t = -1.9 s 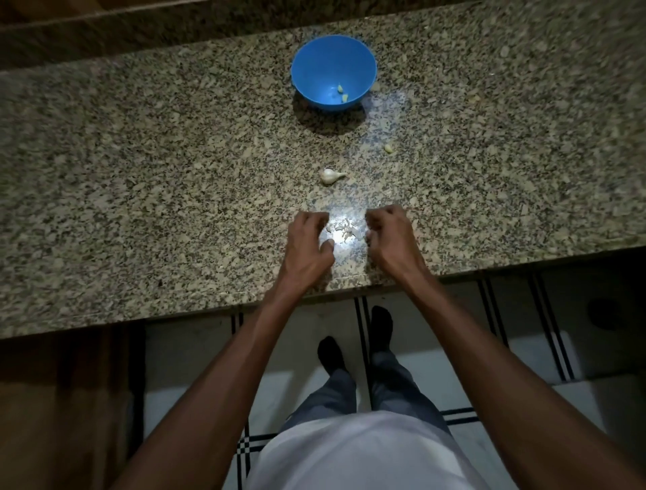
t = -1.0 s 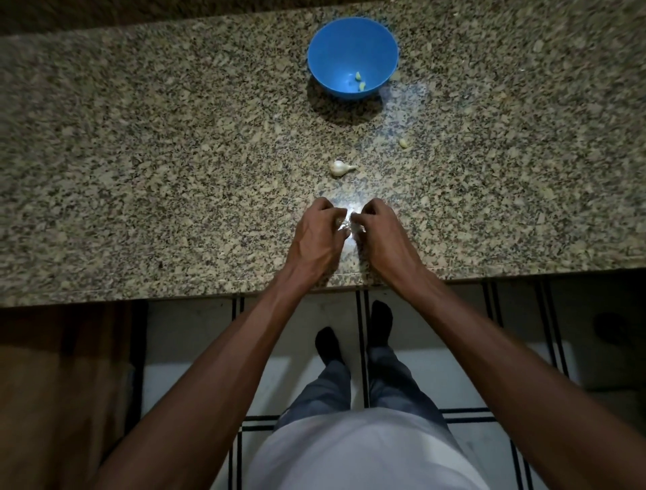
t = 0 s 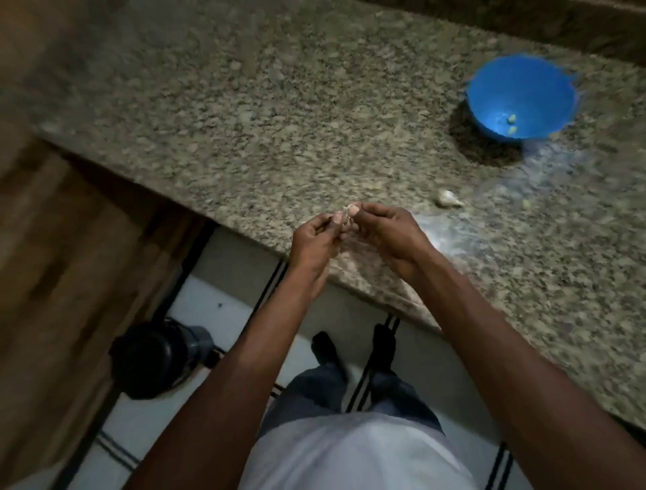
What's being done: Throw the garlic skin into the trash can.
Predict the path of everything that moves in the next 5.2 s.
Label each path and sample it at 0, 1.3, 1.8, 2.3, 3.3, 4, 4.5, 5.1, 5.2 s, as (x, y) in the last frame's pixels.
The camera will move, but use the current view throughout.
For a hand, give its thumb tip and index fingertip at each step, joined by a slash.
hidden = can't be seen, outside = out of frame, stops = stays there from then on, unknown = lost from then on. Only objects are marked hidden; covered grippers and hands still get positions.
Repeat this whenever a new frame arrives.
garlic skin scraps: (346, 217) (21, 405) (106, 383) (149, 366) hidden hidden hidden hidden hidden
left hand: (340, 218)/(346, 220) (26, 416)/(22, 416) (111, 395)/(111, 391) (143, 368)/(143, 382) (117, 365)/(123, 355) (121, 291)/(127, 288) (400, 212)/(400, 204) (437, 207)/(431, 181) (445, 212)/(443, 183)
right hand: (352, 212)/(345, 213) (22, 397)/(16, 401) (98, 379)/(103, 376) (150, 359)/(151, 356) (130, 354)/(145, 345) (156, 262)/(167, 254) (500, 253)/(497, 248) (532, 208)/(526, 206) (531, 218)/(519, 211)

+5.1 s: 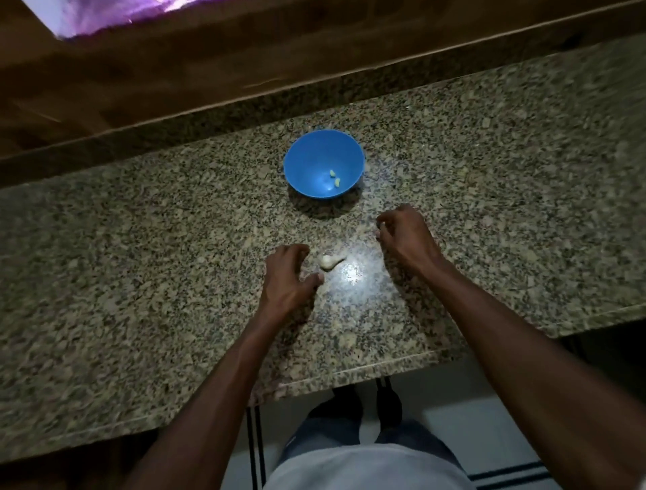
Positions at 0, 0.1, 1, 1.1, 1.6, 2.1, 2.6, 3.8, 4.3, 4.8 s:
garlic bulb: (328, 263) (328, 263) (321, 252) (325, 251) (345, 251) (342, 263) (337, 267) (336, 257) (337, 255) (336, 260)
left hand: (324, 276)/(307, 255) (333, 276)/(316, 252) (315, 257)/(324, 245) (318, 255)/(326, 242) (343, 253)/(341, 247) (346, 264)/(332, 260) (340, 272)/(330, 266) (333, 261)/(326, 259) (336, 261)/(330, 257) (339, 266)/(331, 263)
right hand: (387, 230)/(383, 230) (392, 238)/(382, 237) (352, 174)/(349, 167) (351, 184)/(346, 181) (349, 253)/(345, 245) (344, 263)/(340, 257) (344, 272)/(337, 262) (338, 260)/(334, 252) (336, 261)/(338, 252) (338, 265)/(339, 254)

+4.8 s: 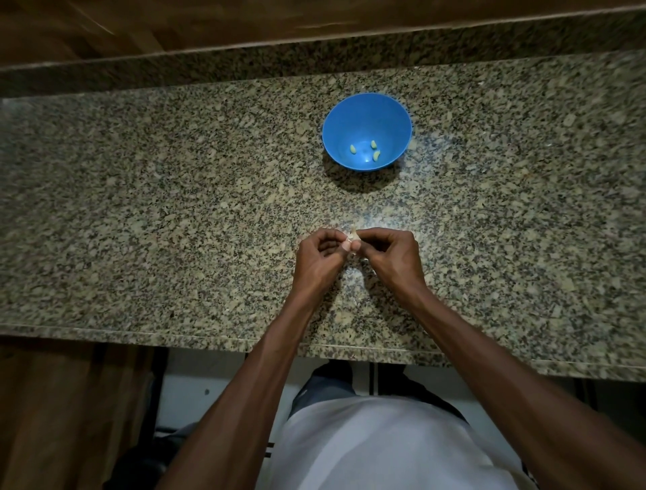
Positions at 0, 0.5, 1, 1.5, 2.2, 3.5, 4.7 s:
garlic bulb: (352, 238) (355, 239) (352, 239) (351, 238) (352, 241) (352, 234) (351, 220)
left hand: (353, 245)/(346, 240) (354, 241)/(347, 232) (344, 244)/(345, 233) (350, 244)/(341, 231) (352, 243)/(342, 240) (350, 240)/(344, 232) (335, 243)/(329, 233)
right hand: (352, 244)/(357, 233) (356, 246)/(355, 234) (355, 249)/(353, 231) (355, 244)/(351, 233) (352, 247)/(352, 231) (354, 238)/(356, 227) (356, 218)/(355, 213)

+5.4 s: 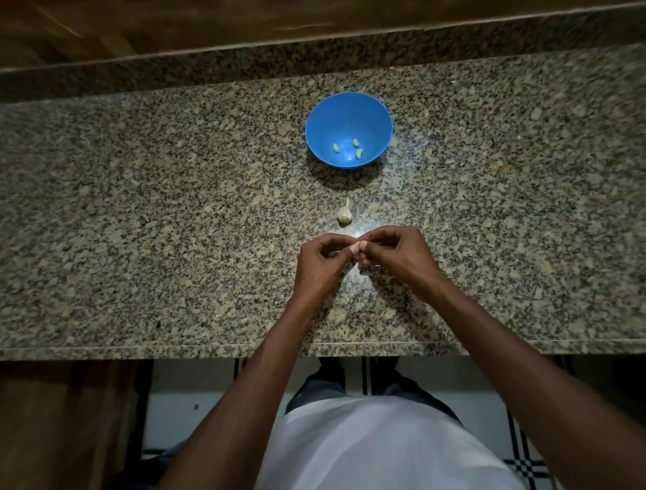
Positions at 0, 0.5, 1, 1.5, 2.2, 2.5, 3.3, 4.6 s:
garlic clove: (358, 245) hidden hidden hidden hidden hidden (347, 233) (342, 242)
left hand: (358, 246)/(355, 242) (335, 246)/(330, 233) (328, 245)/(331, 239) (323, 244)/(330, 240) (323, 245)/(330, 242) (320, 244)/(329, 242) (343, 234)/(342, 230) (336, 247)/(337, 248)
right hand: (361, 246)/(362, 241) (373, 245)/(373, 249) (364, 248)/(371, 253) (369, 256)/(370, 257) (369, 246)/(367, 247) (370, 248)/(370, 250) (350, 238)/(348, 235) (346, 242)/(346, 238)

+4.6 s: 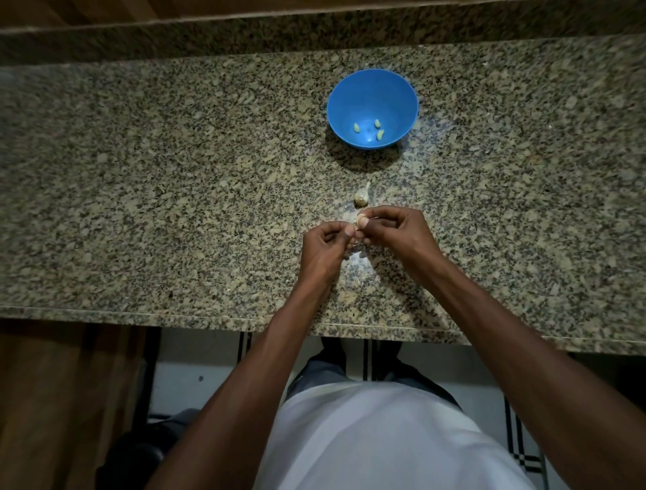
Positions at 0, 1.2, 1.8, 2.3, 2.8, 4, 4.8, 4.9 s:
left hand: (351, 229)/(351, 230) (352, 233)/(352, 229) (354, 237)/(355, 237) (351, 228)/(346, 223) (352, 235)/(354, 230) (344, 220)/(346, 214) (345, 236)/(341, 220) (349, 231)/(347, 219)

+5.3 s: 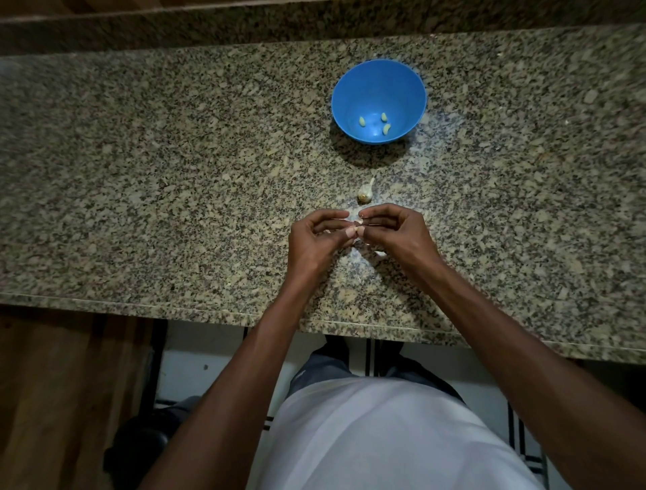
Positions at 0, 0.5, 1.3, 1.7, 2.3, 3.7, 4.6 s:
garlic clove: (356, 229) (357, 226) (359, 226) (360, 231) (361, 230) (408, 172) (408, 172)
left hand: (354, 234)/(344, 218) (351, 226)/(337, 195) (355, 225)/(335, 213) (340, 238)/(329, 216) (358, 231)/(354, 224) (318, 221)/(332, 199) (319, 255)/(325, 230)
right hand: (357, 233)/(363, 217) (359, 226)/(367, 204) (361, 228)/(367, 208) (363, 233)/(368, 213) (362, 235)/(367, 221) (345, 218)/(344, 211) (360, 269)/(367, 260)

